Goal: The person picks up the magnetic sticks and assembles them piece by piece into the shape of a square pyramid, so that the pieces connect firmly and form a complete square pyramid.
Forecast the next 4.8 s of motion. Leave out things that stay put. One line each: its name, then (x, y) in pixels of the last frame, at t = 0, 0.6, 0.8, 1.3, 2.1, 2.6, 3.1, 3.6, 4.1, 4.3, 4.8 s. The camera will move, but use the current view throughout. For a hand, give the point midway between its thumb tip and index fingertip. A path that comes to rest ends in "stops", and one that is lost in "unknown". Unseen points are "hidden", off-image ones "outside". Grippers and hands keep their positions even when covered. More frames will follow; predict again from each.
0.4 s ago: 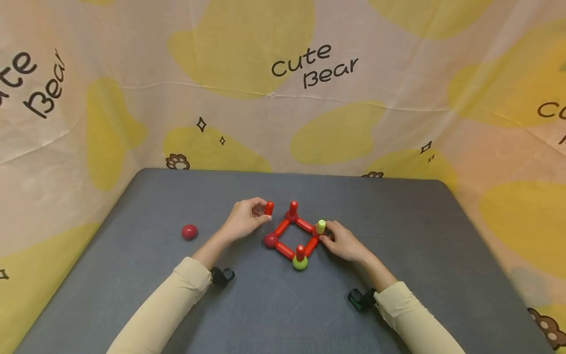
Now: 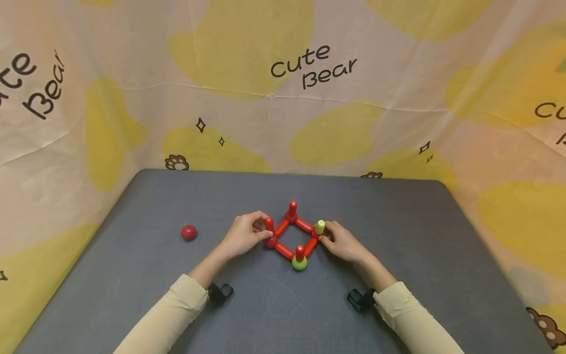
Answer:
red magnetic stick: (270, 226) (272, 231) (271, 231) (272, 237) (276, 243) (276, 242) (280, 243) (286, 240) stops
left hand: (268, 230) (270, 235) (269, 237) (269, 245) (274, 252) (274, 245) (279, 245) (285, 242) (286, 239) (286, 238) (281, 231)
right hand: (315, 234) (315, 234) (315, 235) (314, 231) (310, 221) (317, 241) (309, 246) (303, 243) (301, 240) (301, 239) (312, 230)

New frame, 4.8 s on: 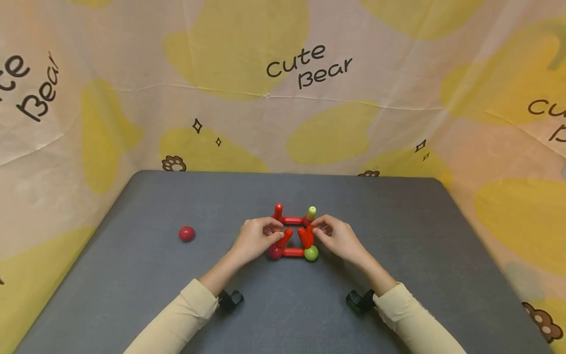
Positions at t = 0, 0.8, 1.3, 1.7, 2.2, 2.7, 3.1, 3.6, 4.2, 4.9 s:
left hand: (279, 231) (278, 212) (282, 220) (285, 223) (284, 223) (284, 222) (284, 222) (283, 222) (241, 210) (187, 219)
right hand: (310, 229) (305, 215) (300, 220) (298, 222) (297, 224) (307, 218) (308, 223) stops

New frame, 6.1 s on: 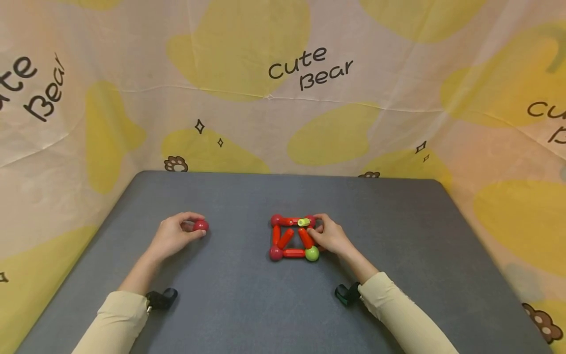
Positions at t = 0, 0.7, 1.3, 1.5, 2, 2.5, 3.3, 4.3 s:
red magnetic ball: (201, 227) (247, 212) (289, 218) (295, 220) stops
left hand: (200, 227) (246, 213) (288, 219) (293, 221) (293, 224) (295, 224) (274, 229) (272, 243)
right hand: (307, 225) (307, 225) (308, 225) (308, 225) (308, 225) (307, 225) (310, 230) (309, 242)

